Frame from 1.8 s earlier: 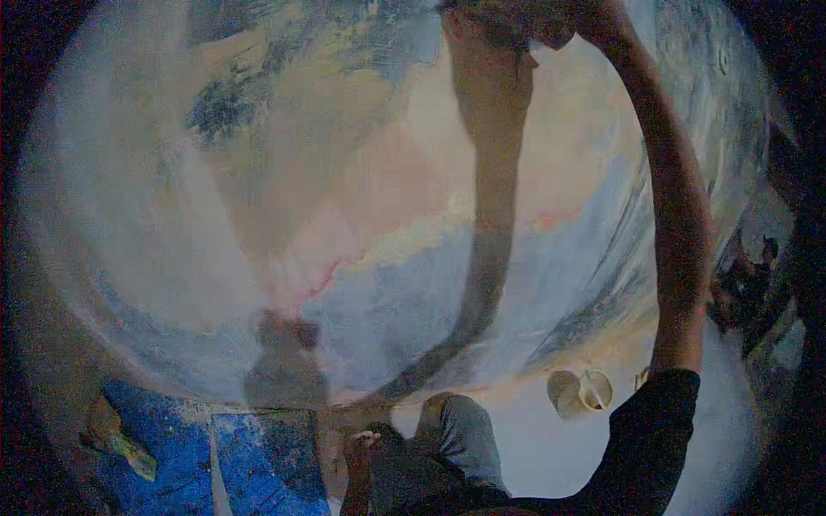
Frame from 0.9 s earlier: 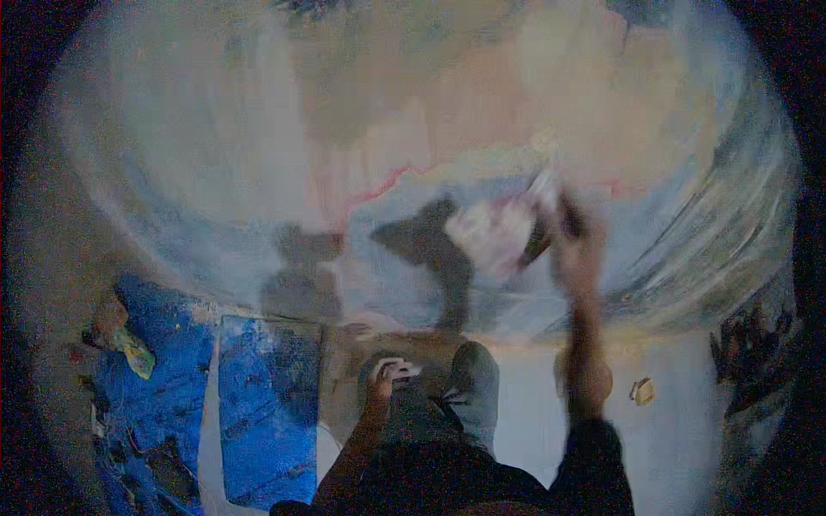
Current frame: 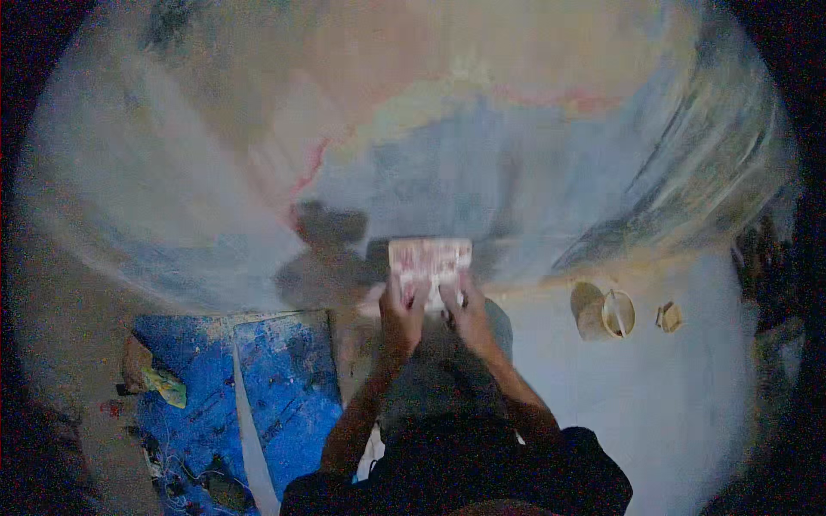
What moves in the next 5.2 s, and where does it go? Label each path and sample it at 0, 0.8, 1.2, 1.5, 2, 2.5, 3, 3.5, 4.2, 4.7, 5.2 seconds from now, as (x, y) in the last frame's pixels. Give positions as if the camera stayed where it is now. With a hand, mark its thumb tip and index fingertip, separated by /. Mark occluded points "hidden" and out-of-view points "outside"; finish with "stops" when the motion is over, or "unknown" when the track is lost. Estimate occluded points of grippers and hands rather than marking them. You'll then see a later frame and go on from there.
white paint scraper with pink stains: (430, 268) (416, 134) (417, 137) (415, 134) (417, 136) (416, 137) (419, 140) (418, 131) stops
left hand: (421, 286)/(406, 274) (416, 144)/(397, 140) (410, 146)/(396, 146) (408, 139)/(399, 145) (410, 139)/(405, 138) (394, 145)/(379, 142) (410, 143)/(404, 145) (413, 136)/(405, 140) (411, 126)/(407, 132) (414, 135)/(401, 134) (416, 135)/(407, 149)
right hand: (441, 289)/(451, 274) (445, 129)/(446, 170) (448, 125)/(456, 172) (441, 126)/(442, 168) (441, 123)/(441, 166) (443, 121)/(443, 166) (447, 128)/(447, 170) (447, 125)/(444, 166) (449, 124)/(442, 160) (456, 122)/(447, 155) (451, 121)/(441, 151)

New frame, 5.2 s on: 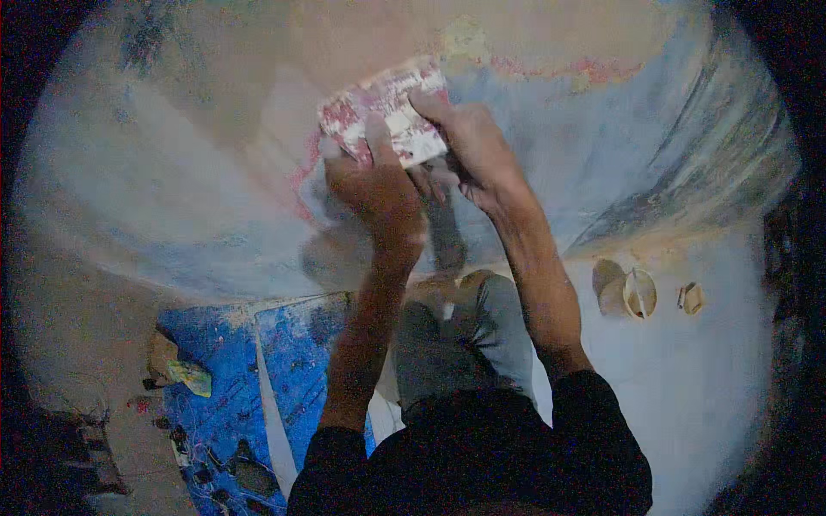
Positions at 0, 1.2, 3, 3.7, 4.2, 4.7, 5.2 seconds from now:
white paint scraper with pink stains: (385, 115) (439, 158) (432, 81) (434, 91) (431, 68) (428, 77) (429, 71)
left hand: (378, 118)/(375, 133) (409, 169)/(395, 156) (443, 102)/(403, 89) (441, 89)/(435, 90) (428, 58)/(411, 54) (422, 75)/(409, 73) (431, 57)/(424, 59)
right hand: (416, 96)/(411, 131) (467, 205)/(448, 162) (488, 72)/(488, 108) (479, 74)/(480, 114) (477, 53)/(466, 88) (473, 67)/(473, 85) (467, 55)/(466, 75)

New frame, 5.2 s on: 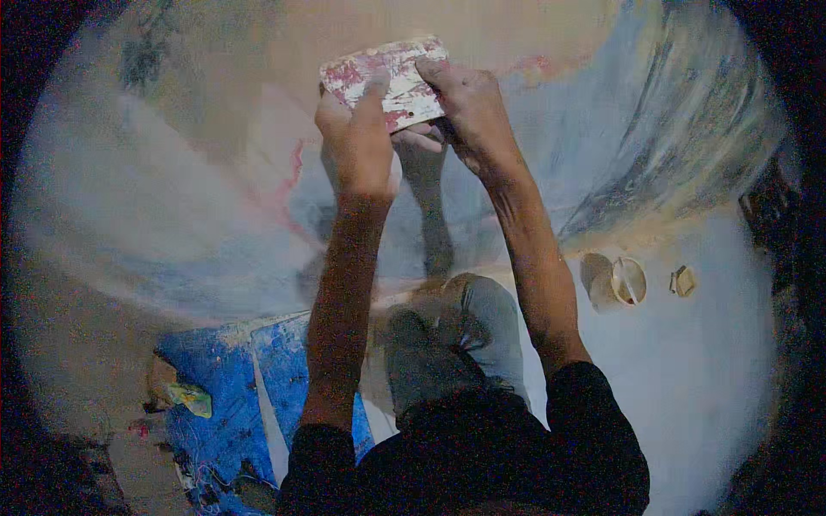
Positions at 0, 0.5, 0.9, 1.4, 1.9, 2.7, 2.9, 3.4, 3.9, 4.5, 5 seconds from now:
white paint scraper with pink stains: (386, 86) (391, 89) (392, 95) (376, 84) (387, 79) (416, 126) (421, 129) (408, 120) (409, 120) (408, 111) (406, 123)
left hand: (383, 75)/(381, 77) (391, 82)/(386, 78) (381, 86)/(369, 84) (374, 81)/(376, 80) (389, 72)/(386, 71) (407, 130)/(383, 126) (413, 128)/(389, 126) (404, 115)/(389, 117) (409, 118)/(398, 113) (414, 117)/(399, 111) (394, 119)/(378, 119)
right hand: (419, 69)/(421, 87) (429, 74)/(429, 89) (424, 74)/(426, 91) (411, 69)/(408, 82) (427, 61)/(426, 84) (456, 127)/(461, 109) (458, 125)/(460, 108) (451, 110)/(450, 109) (449, 113)/(453, 105) (451, 103)/(458, 89) (448, 107)/(461, 90)

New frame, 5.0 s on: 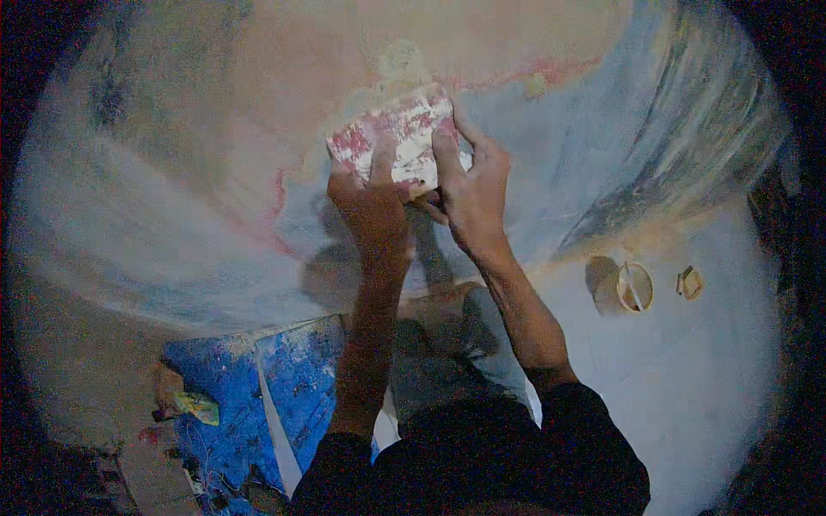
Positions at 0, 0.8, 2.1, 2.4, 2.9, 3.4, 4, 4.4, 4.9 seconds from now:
white paint scraper with pink stains: (394, 142) (399, 125) (402, 137) (398, 110) (393, 136) (389, 130) (383, 129) (387, 131) (381, 125)
left hand: (380, 140)/(364, 139) (397, 121)/(384, 116) (391, 135)/(378, 122) (390, 111)/(375, 97) (390, 145)/(368, 134) (386, 137)/(370, 127) (377, 124)/(373, 119) (389, 126)/(368, 113) (387, 126)/(387, 119)
right hand: (439, 123)/(454, 102) (447, 116)/(448, 112) (444, 125)/(452, 117) (445, 102)/(454, 92) (446, 126)/(454, 114) (437, 111)/(447, 107) (436, 112)/(444, 105) (444, 108)/(440, 112) (445, 100)/(445, 99)

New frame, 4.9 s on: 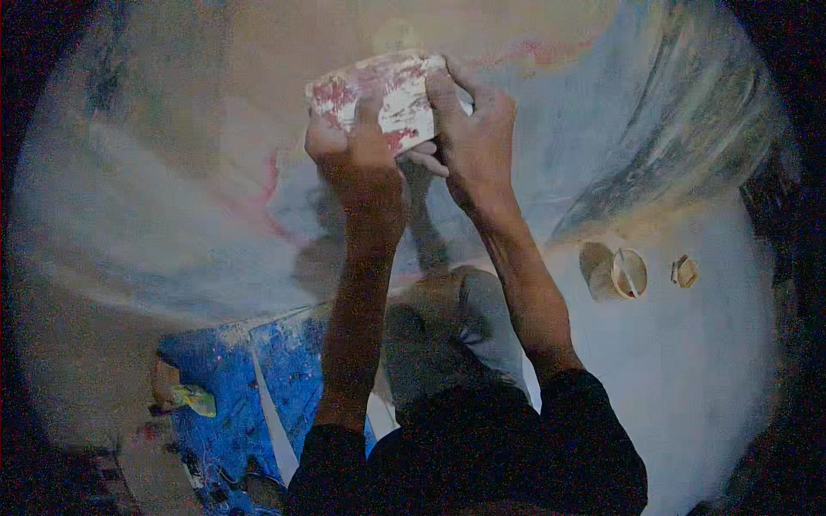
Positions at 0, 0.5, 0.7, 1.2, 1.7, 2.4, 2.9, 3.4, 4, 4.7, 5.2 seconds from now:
left hand: (383, 104)/(383, 98) (379, 100)/(364, 92) (380, 101)/(364, 93) (393, 100)/(371, 88) (375, 98)/(359, 93) (362, 96)/(345, 90) (368, 100)/(356, 94) (371, 90)/(354, 83) (376, 87)/(367, 82) (371, 92)/(360, 84) (373, 82)/(352, 75)
right hand: (438, 80)/(438, 81) (435, 88)/(440, 86) (435, 84)/(430, 86) (437, 89)/(438, 89) (432, 91)/(443, 77) (429, 90)/(436, 87) (431, 88)/(427, 97) (430, 84)/(431, 86) (429, 75)/(422, 73) (430, 83)/(432, 87) (429, 71)/(429, 76)

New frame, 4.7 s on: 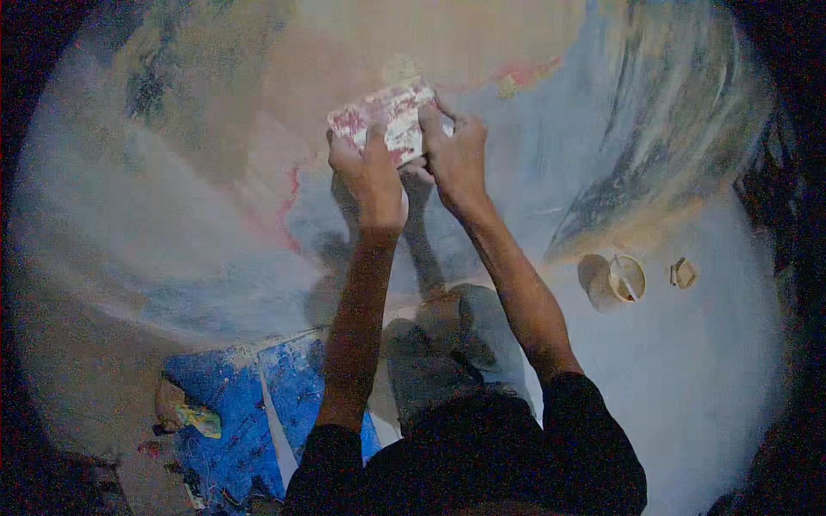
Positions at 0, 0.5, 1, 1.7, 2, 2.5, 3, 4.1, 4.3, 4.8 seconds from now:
white paint scraper with pink stains: (385, 126) (376, 116) (387, 110) (384, 126) (387, 109) (479, 258) (574, 301) (427, 147) stops
left hand: (373, 115)/(363, 109) (375, 106)/(356, 101) (380, 107)/(366, 102) (378, 124)/(363, 115) (380, 104)/(366, 101) (403, 306)/(401, 293) (350, 390)/(333, 382) (448, 187)/(450, 144) (446, 175)/(451, 132) (438, 181)/(447, 145)
right hand: (422, 106)/(424, 110) (421, 96)/(421, 100) (432, 98)/(428, 105) (424, 111)/(423, 115) (430, 93)/(429, 99) (513, 260)/(504, 259) (579, 296)/(582, 295) (463, 139)/(452, 147) stops

